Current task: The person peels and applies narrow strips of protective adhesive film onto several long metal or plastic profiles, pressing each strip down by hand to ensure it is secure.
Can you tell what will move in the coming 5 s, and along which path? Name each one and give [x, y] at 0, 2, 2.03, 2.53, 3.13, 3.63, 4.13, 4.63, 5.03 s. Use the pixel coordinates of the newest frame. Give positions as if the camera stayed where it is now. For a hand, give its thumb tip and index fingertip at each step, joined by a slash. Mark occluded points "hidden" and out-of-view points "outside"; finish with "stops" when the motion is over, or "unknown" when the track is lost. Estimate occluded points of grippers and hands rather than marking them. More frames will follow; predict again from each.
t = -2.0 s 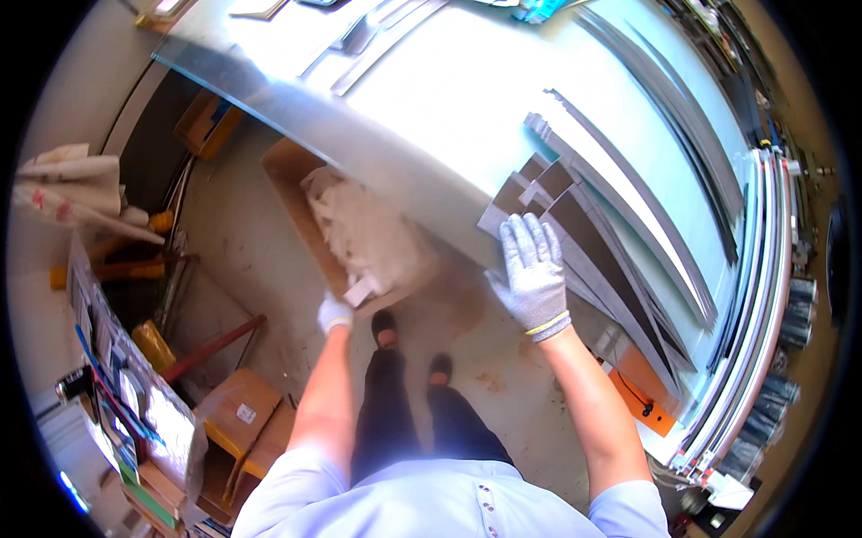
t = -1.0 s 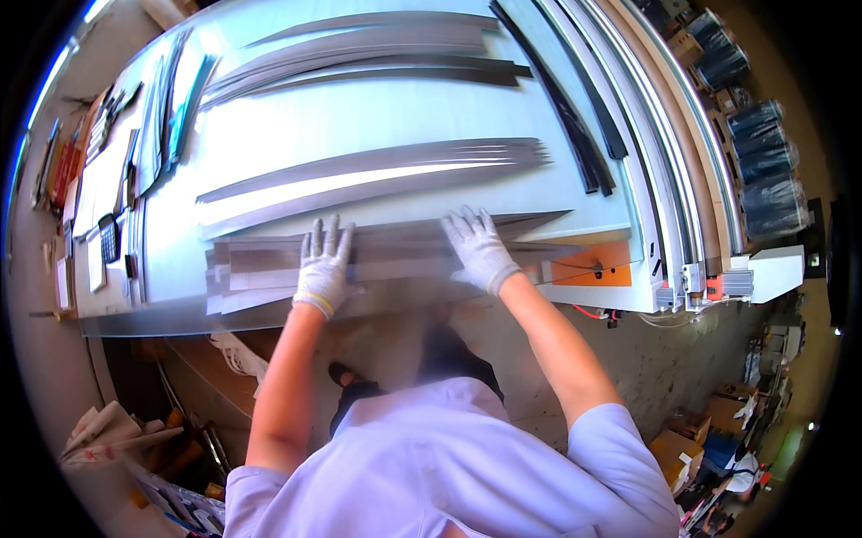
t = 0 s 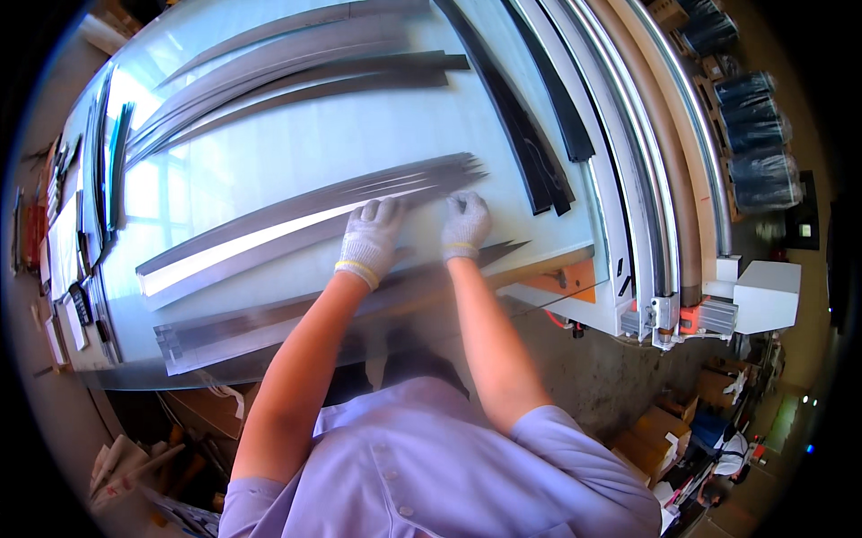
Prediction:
white backing paper strip: [283, 229] [279, 239] [278, 239] [163, 325] [190, 258] [166, 384] hidden hidden hidden
tapered gray strip: [296, 239] [296, 239] [296, 239] [296, 239] [296, 239] [296, 239] [242, 258] [279, 321] hidden
left hand: [410, 250]/[403, 201] [408, 197]/[410, 183] [407, 196]/[409, 183] [102, 416]/[102, 412] [204, 272]/[190, 264] [174, 413]/[181, 414] [174, 389]/[169, 399] [229, 290]/[206, 263] [344, 254]/[343, 215]
right hand: [455, 200]/[456, 196] [421, 204]/[421, 197] [420, 204]/[421, 197] [421, 202]/[423, 194] [276, 245]/[259, 229] [276, 257]/[264, 224] [271, 285]/[255, 274] [376, 271]/[376, 250] [451, 195]/[456, 191]

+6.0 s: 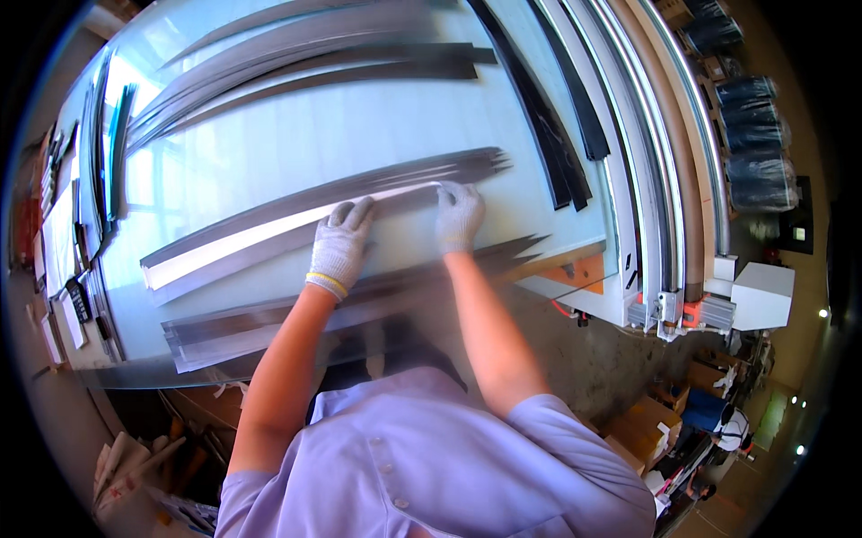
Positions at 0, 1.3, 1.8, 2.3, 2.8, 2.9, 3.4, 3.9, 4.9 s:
white backing paper strip: [290, 223] [277, 232] [258, 238] [175, 374] [208, 396] [233, 383] [181, 412] [162, 401] hidden
tapered gray strip: [303, 237] [303, 237] [303, 237] [303, 237] [303, 237] [303, 237] [247, 237] [251, 269] [275, 318]
left hand: [371, 246]/[374, 206] [396, 219]/[383, 208] [289, 239]/[286, 238] [135, 456]/[136, 455] [254, 414]/[257, 419] [269, 415]/[275, 421] [134, 444]/[138, 443] [126, 452]/[132, 455] [219, 326]/[220, 309]
right hand: [441, 192]/[442, 186] [423, 202]/[422, 197] [424, 202]/[425, 198] [434, 184]/[436, 179] [312, 234]/[299, 203] [317, 237]/[302, 203] [312, 230]/[296, 225] [332, 284]/[312, 274] [340, 248]/[313, 243]

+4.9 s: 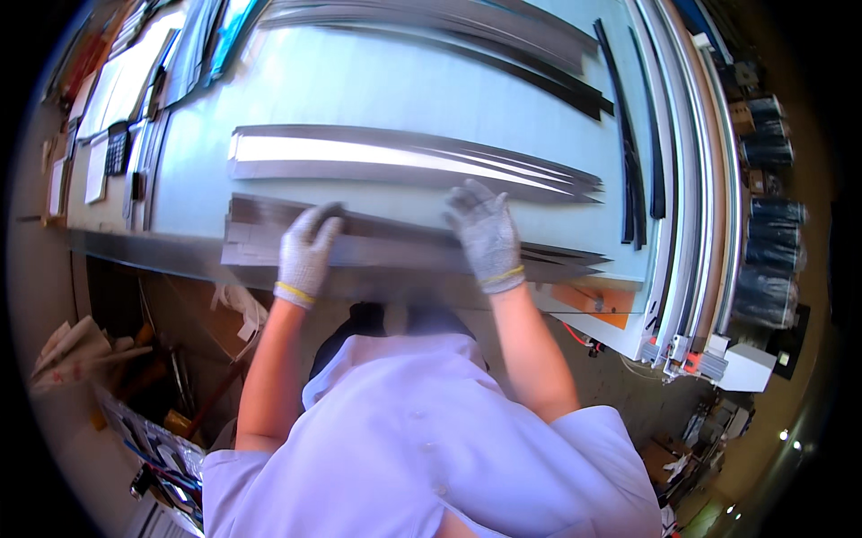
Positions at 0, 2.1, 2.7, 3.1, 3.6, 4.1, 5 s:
small thin blade: hidden hidden hidden hidden hidden [621, 262] [588, 230]
left hand: [330, 221]/[333, 206] [460, 245]/[450, 226] [472, 272]/[465, 258] [328, 204]/[321, 202] [303, 203]/[297, 201] [293, 202]/[286, 201] [520, 225]/[536, 191]
right hand: [502, 195]/[471, 183] [538, 237]/[484, 218] [528, 278]/[498, 265] [542, 252]/[542, 249] [505, 205]/[507, 205] [622, 267]/[623, 264] [589, 236]/[590, 233]

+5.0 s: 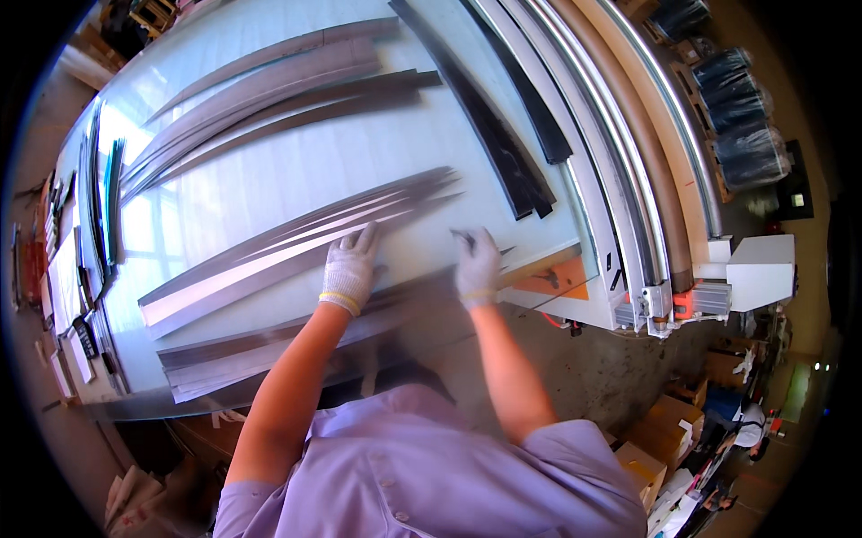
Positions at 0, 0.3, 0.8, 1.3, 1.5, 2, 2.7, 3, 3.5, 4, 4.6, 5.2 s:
white backing paper strip: [263, 264] [263, 264] [263, 264] [265, 267] [264, 268] [187, 332] [162, 324] [135, 425] [240, 425] hidden hidden hidden
tapered gray strip: [283, 272] [283, 272] [283, 272] [283, 272] [283, 272] [283, 272] [283, 272] [283, 272] [248, 265] [304, 319] hidden hidden
small thin blade: [461, 234] [422, 210] [415, 213] hidden hidden hidden hidden hidden hidden hidden hidden hidden
left hand: [381, 268]/[378, 227] [383, 270]/[380, 228] [384, 269]/[380, 227] [384, 228]/[383, 216] [384, 222]/[383, 213] [126, 401]/[129, 394] [179, 325]/[176, 324] [147, 437]/[150, 433] [207, 426]/[210, 430] [171, 375]/[154, 369] [318, 285]/[303, 246] [316, 287]/[304, 246]
right hand: [463, 240]/[465, 236] [427, 213]/[429, 208] [419, 219]/[422, 215] [397, 229]/[396, 222] [399, 230]/[395, 221] [407, 225]/[408, 216] [261, 296]/[242, 270] [272, 290]/[252, 266] [248, 291]/[233, 281] [318, 332]/[302, 318] [427, 202]/[432, 201] [422, 201]/[426, 197]

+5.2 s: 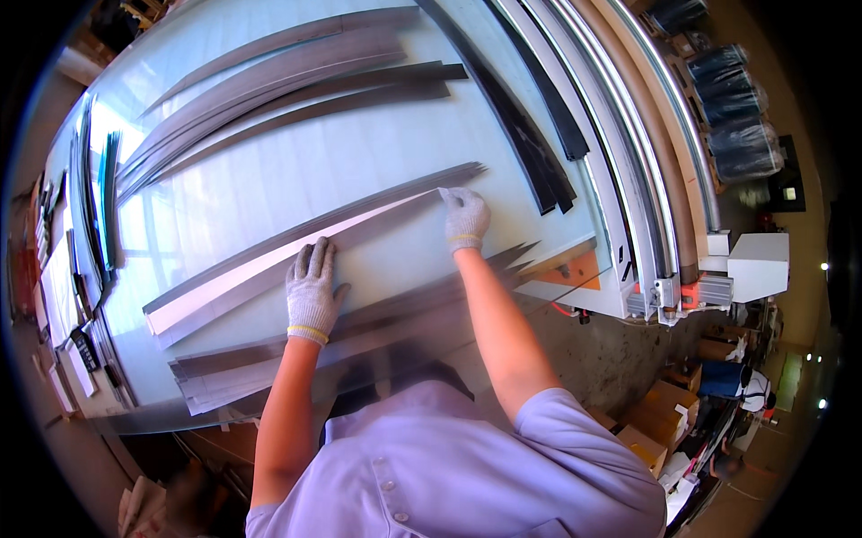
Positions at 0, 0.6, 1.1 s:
white backing paper strip: [283, 253] [271, 261] [269, 264]
left hand: [342, 287]/[329, 244] [342, 286]/[329, 245] [352, 231]/[353, 209]
right hand: [449, 195]/[451, 191] [399, 212]/[402, 206] [360, 236]/[357, 228]

